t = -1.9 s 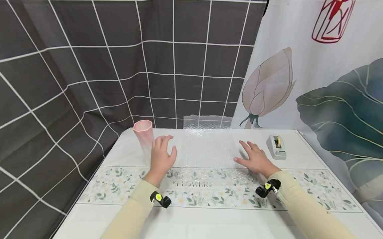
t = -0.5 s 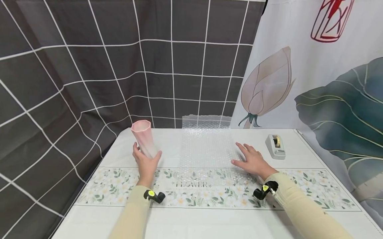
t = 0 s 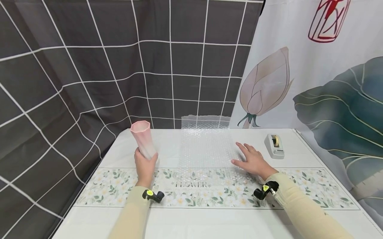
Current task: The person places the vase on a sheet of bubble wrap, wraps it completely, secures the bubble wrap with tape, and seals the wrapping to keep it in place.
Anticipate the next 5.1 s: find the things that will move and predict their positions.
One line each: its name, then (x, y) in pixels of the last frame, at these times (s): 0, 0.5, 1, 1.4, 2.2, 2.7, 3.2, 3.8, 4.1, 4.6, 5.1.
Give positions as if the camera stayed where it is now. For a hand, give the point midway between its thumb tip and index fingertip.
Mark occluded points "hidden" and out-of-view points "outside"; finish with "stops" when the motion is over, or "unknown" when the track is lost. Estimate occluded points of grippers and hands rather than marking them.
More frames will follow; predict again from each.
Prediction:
pink and white vase: (144, 141) (144, 141) (145, 141) (151, 139) (177, 131) (189, 135) (199, 143) (204, 151) (204, 154) (206, 156) (209, 160)
left hand: (150, 150) (150, 150) (151, 150) (156, 147) (177, 141) (183, 145) (188, 149) (193, 151) (196, 154) (198, 155) (202, 159)
right hand: (239, 151) (242, 140) unknown

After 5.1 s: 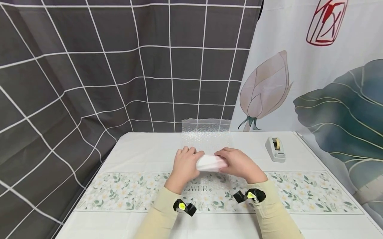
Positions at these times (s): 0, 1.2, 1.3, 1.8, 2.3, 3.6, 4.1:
left hand: (203, 162) (203, 162) (203, 162) (204, 163) (204, 163) (205, 164) (210, 163)
right hand: (220, 163) (221, 162) (221, 162) (221, 162) (228, 155) (246, 183) (245, 179)

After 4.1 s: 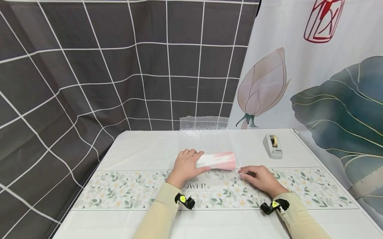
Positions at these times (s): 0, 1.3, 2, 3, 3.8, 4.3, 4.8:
right hand: (243, 176) (245, 172) (246, 170) (219, 163) stops

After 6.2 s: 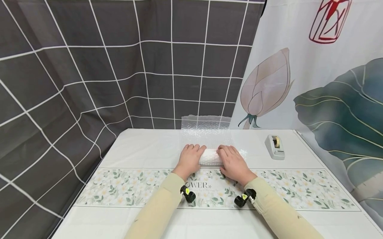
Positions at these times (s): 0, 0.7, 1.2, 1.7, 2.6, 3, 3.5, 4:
pink and white vase: (211, 157) (211, 162) (210, 165) stops
clear bubble wrap sheet: (207, 143) (206, 146) (206, 149) stops
left hand: (204, 156) (205, 161) (202, 167) (201, 168) (205, 164) stops
right hand: (222, 160) (221, 163) stops

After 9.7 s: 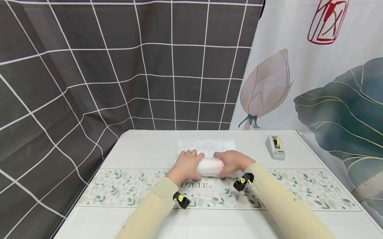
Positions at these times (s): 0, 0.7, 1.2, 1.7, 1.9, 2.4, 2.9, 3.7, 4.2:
clear bubble wrap sheet: (208, 159) (208, 159) (208, 159) (206, 164) (206, 165) (207, 166) (208, 166) stops
left hand: (205, 166) (205, 167) (204, 167) (204, 170) (203, 173) (203, 174) (207, 170) stops

